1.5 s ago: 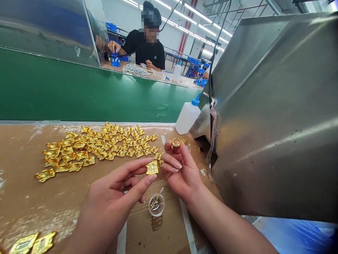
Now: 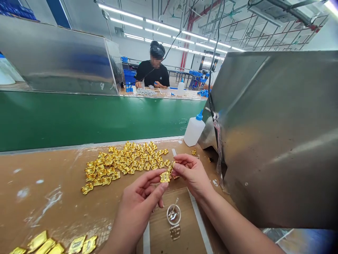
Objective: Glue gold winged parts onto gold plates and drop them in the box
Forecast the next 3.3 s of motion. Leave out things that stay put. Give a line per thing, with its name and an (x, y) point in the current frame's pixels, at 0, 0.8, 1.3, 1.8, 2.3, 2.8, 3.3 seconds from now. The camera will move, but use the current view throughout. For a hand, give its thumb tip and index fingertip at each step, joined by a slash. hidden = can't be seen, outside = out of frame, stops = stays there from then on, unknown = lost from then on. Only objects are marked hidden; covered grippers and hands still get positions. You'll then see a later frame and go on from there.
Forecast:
gold rectangular plate: (165, 177) (165, 178) (164, 177) (162, 177) (162, 177) (160, 176) (159, 182)
gold winged part: (173, 166) (176, 169) (169, 176) (165, 175) (164, 174) (163, 180) (160, 186)
left hand: (167, 182)/(165, 172) (167, 184)/(163, 173) (165, 183)/(164, 172) (163, 183)/(164, 172) (162, 183)/(163, 170) (162, 182)/(163, 173) (163, 184)/(160, 178)
right hand: (173, 166)/(174, 159) (175, 175)/(177, 174) (170, 179)/(172, 182) (167, 175)/(170, 184) (164, 176)/(169, 184) (160, 185)/(167, 180) (163, 193)/(159, 178)

